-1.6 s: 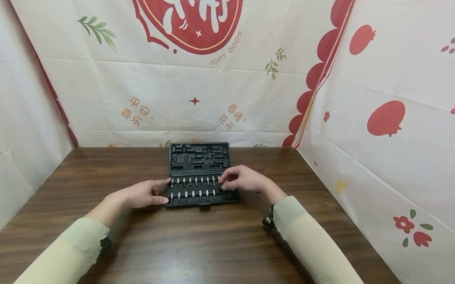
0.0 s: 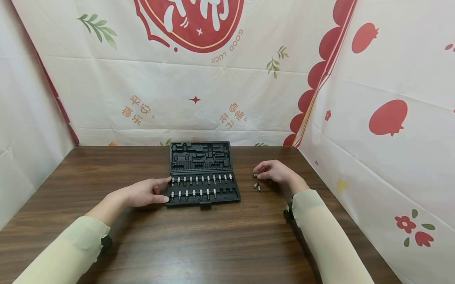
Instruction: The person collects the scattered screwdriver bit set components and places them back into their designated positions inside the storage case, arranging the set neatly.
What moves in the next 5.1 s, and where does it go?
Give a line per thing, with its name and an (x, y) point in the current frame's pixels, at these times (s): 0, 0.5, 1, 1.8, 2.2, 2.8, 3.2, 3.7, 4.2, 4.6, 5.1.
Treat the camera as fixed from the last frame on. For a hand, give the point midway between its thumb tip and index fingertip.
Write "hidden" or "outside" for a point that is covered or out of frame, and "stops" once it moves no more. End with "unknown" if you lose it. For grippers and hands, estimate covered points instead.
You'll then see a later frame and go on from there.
silver screwdriver bit socket: (255, 175) (255, 174) (253, 170) (247, 162) (239, 165) (228, 175) (224, 183) (222, 187) stops
right hand: (263, 174) (262, 175) (261, 170) (254, 161) (245, 164) (235, 176) (231, 184) (229, 189) stops

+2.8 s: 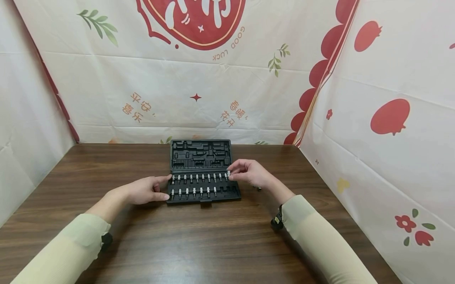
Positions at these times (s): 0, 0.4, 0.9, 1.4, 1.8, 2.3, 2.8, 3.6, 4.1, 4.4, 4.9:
silver screwdriver bit socket: (228, 174) (224, 182) (223, 186) (222, 189) stops
right hand: (236, 174) (231, 182) (229, 187) stops

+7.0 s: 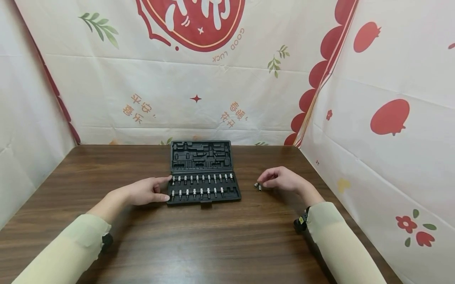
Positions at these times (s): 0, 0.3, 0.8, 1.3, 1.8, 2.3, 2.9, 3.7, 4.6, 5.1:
silver screwdriver bit socket: (259, 188) (260, 188) (263, 189) (266, 189) (258, 180) (249, 180) (237, 184) (229, 187) stops
right hand: (268, 183) (270, 188) (271, 190) (273, 190) (265, 180) (255, 179) (244, 183) (235, 187) stops

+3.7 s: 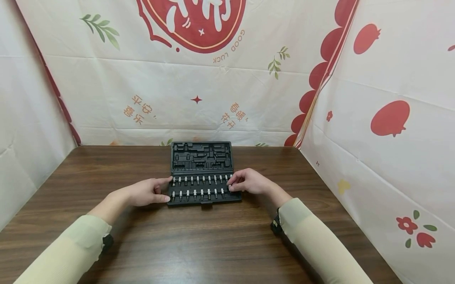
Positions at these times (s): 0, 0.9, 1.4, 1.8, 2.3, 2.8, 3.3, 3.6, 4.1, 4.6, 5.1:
right hand: (236, 187) (236, 189) (235, 189) (236, 190) (237, 190) (233, 187) (233, 187) (233, 188) (234, 183) (252, 176) (265, 183)

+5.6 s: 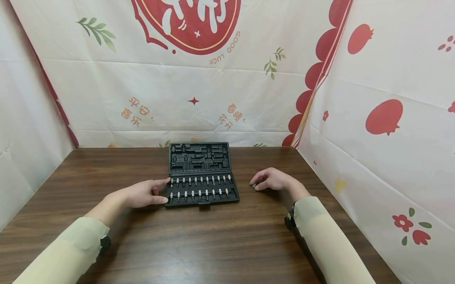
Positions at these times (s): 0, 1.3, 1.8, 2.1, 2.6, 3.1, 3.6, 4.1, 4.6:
silver screwdriver bit socket: (253, 186) (243, 178) (239, 178) (236, 180) (234, 187) (233, 188) stops
right hand: (261, 187) (249, 177) (245, 179) (242, 180) (241, 187) stops

